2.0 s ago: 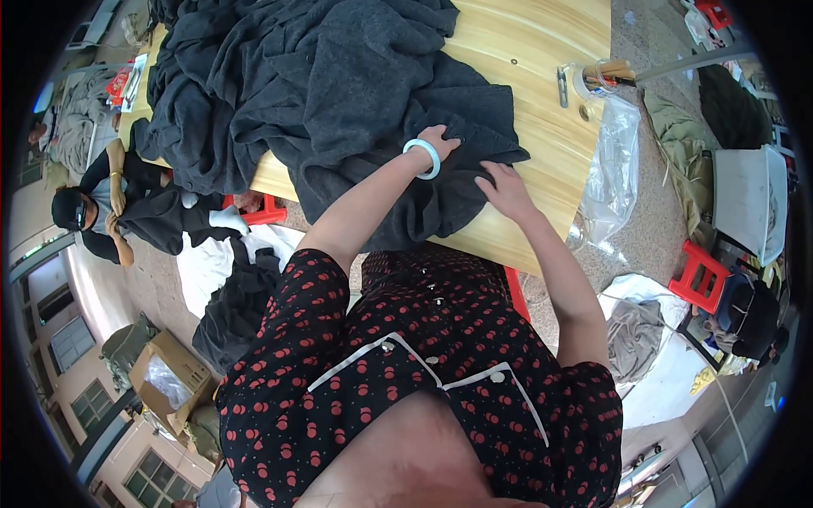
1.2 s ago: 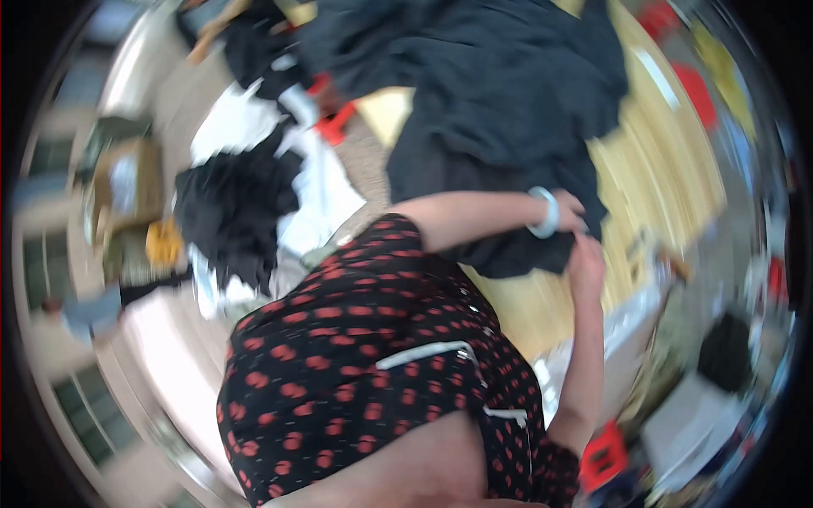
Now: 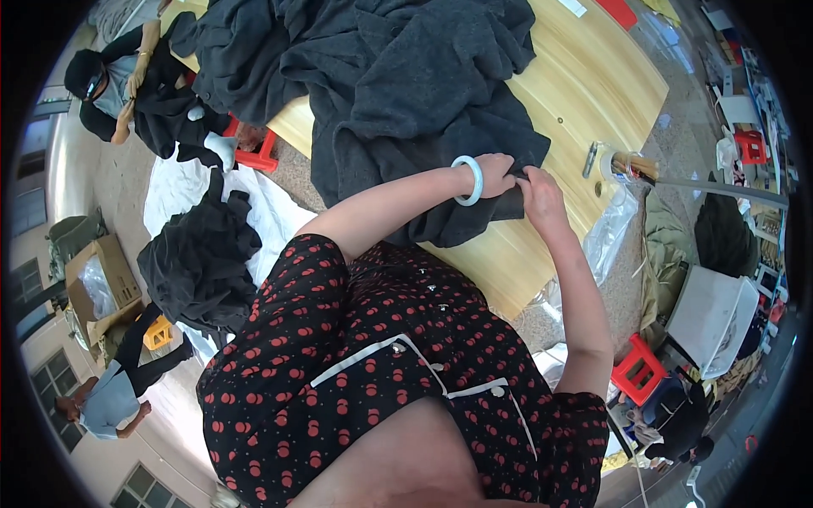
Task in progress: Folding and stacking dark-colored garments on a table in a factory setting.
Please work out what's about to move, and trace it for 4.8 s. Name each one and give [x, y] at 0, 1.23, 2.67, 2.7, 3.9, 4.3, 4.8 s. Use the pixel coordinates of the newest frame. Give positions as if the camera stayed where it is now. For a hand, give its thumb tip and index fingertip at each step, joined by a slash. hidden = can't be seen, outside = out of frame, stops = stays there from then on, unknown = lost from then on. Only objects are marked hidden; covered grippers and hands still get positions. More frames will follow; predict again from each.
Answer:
dark gray buttoned cardigan: [432, 163] [444, 171] [445, 188] [445, 188] [446, 182] [457, 178] [445, 176]
left hand: [512, 179]/[503, 171] [480, 218]/[479, 190] [386, 185]/[386, 163] [389, 187]/[387, 163] [485, 213]/[479, 200] [484, 209]/[482, 195] [483, 210]/[479, 186]
right hand: [523, 180]/[527, 171] [589, 222]/[578, 192] [549, 224]/[552, 222] [549, 222]/[555, 219] [494, 215]/[494, 213] stops

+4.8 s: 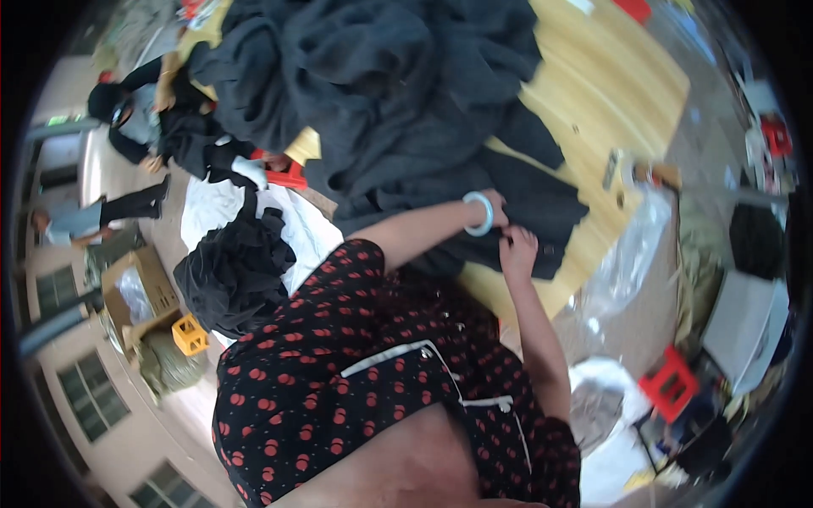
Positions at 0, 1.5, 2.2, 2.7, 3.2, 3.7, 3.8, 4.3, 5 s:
dark gray buttoned cardigan: [464, 197] [486, 208] [489, 202] [486, 204] [480, 217] [472, 222] [469, 222] stops
left hand: [503, 231]/[501, 205] [504, 223]/[499, 200] [508, 235]/[505, 217] [505, 234]/[507, 222] [512, 240]/[519, 223] [455, 200]/[453, 195] [455, 200]/[452, 195] [460, 220]/[454, 205] [467, 216]/[459, 210]
right hand: [506, 237]/[508, 233] [512, 239]/[512, 235] [514, 237]/[518, 232] [515, 238]/[519, 238] [522, 248]/[522, 243] [484, 223]/[490, 211] [474, 225]/[480, 210] [464, 241]/[472, 237] [466, 228]/[468, 220]

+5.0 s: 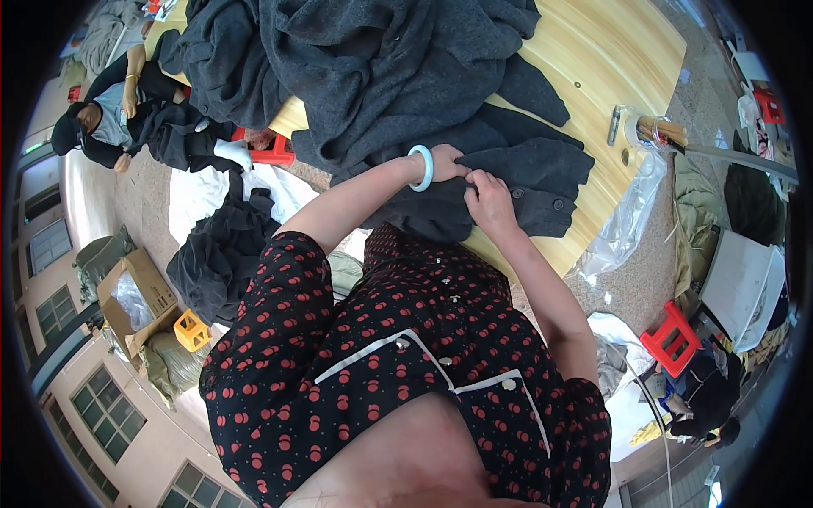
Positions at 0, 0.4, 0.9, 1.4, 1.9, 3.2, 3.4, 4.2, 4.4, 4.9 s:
dark gray buttoned cardigan: [470, 175] [472, 175] [470, 176] [472, 179] [460, 173] [453, 157] [451, 154] [450, 165] [443, 174] [371, 228]
left hand: [470, 175]/[459, 168] [469, 178]/[458, 172] [461, 180]/[460, 166] [478, 186]/[472, 179] [413, 176]/[423, 163] [437, 170]/[432, 167] [432, 176]/[429, 169] [419, 170]/[424, 165] [425, 182]/[427, 171] [336, 238]/[395, 220]
right hand: [470, 188]/[472, 179] [474, 186]/[478, 177] [477, 185]/[480, 181] [500, 187]/[501, 173] [445, 200]/[455, 195] [442, 178]/[447, 167] [438, 176]/[444, 170] [439, 176]/[440, 169] [437, 175]/[437, 155] [410, 350]/[397, 322]

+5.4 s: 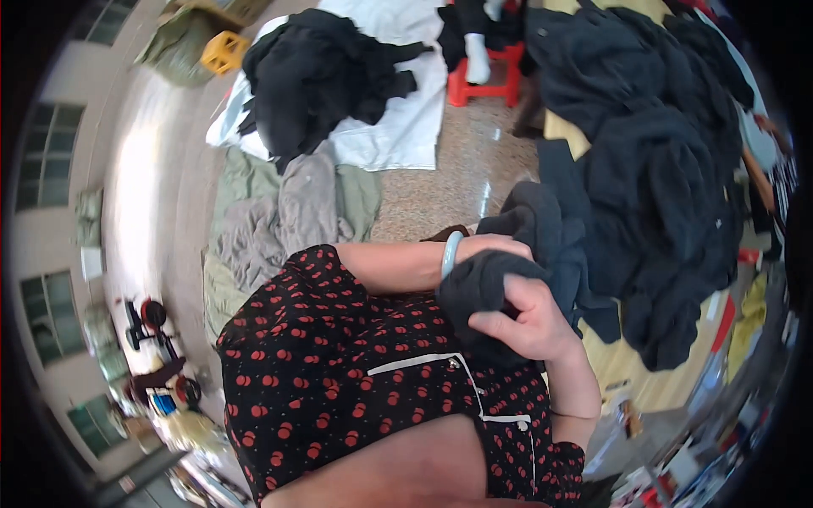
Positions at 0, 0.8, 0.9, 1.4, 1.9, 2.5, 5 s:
dark gray buttoned cardigan: [667, 305] [667, 305] [667, 305] [681, 296] [689, 274] [676, 341] [625, 262]
left hand: [516, 269]/[526, 277] [460, 14]/[469, 27] [529, 71]/[529, 83] [549, 165]/[543, 166] [599, 229]/[597, 224] [685, 353]/[698, 373] [632, 89]/[632, 91]
right hand: [476, 323]/[477, 295] [644, 303]/[646, 274] [686, 362]/[709, 325] [687, 308]/[693, 305] [698, 345]/[697, 337] [667, 455]/[665, 441] [556, 369]/[564, 367]

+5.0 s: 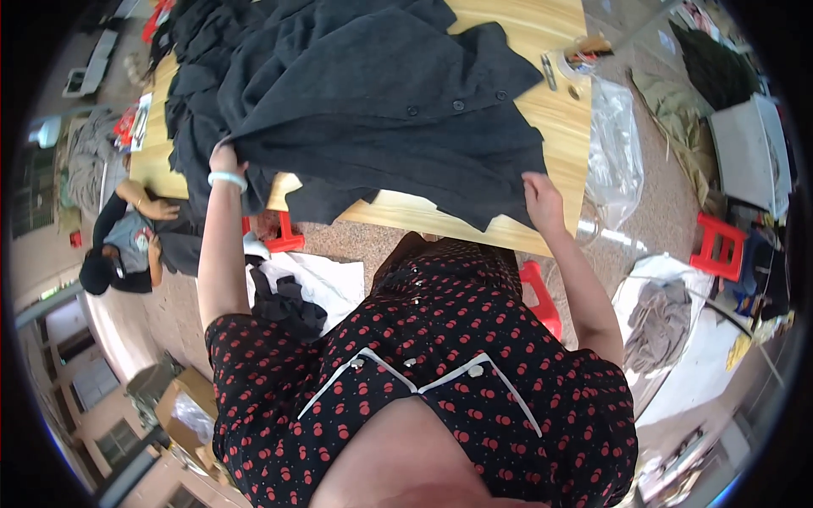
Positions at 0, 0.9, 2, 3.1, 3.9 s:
dark gray buttoned cardigan: [387, 114] [414, 111] [403, 116] [398, 126] [421, 134]
left hand: [214, 152]/[218, 146] [520, 95]/[504, 84] [534, 154]/[527, 161] [527, 177]/[528, 172] [483, 187]/[468, 144]
right hand: [521, 186]/[518, 174] [531, 229]/[525, 222] [550, 170]/[549, 149] [549, 176]/[546, 165] [589, 167]/[568, 154]

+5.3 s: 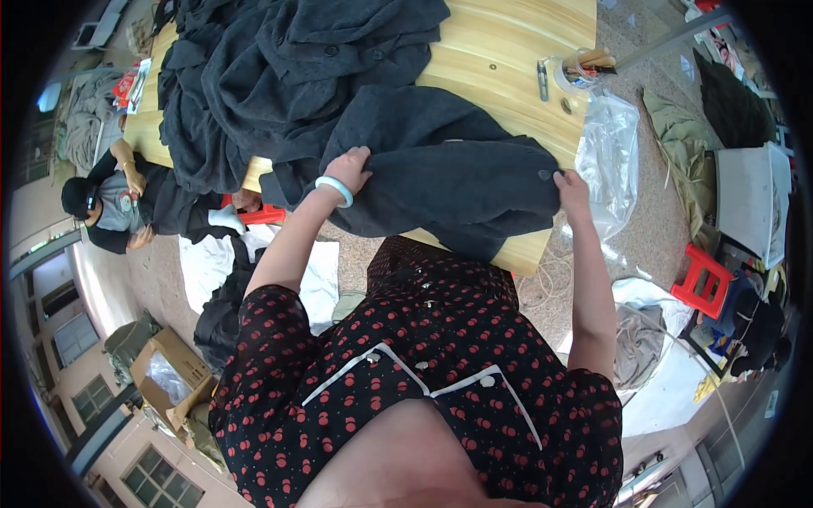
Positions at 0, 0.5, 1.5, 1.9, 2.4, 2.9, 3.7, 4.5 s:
dark gray buttoned cardigan: [426, 171] [448, 179] [446, 193] [446, 191] [445, 190] [442, 193] [439, 193] [424, 187]
left hand: [372, 172]/[364, 158] [472, 156]/[468, 140] [479, 171]/[477, 155] [484, 167]/[481, 157] [488, 159]/[477, 155] [488, 181]/[474, 165] [482, 186]/[473, 183] [438, 175]/[438, 166]
right hand: [556, 173]/[557, 170] [492, 171]/[495, 160] [489, 184]/[490, 180] [498, 185]/[496, 179] [495, 172]/[498, 162] [496, 178]/[500, 176] [500, 189]/[501, 182] [463, 183]/[469, 173]

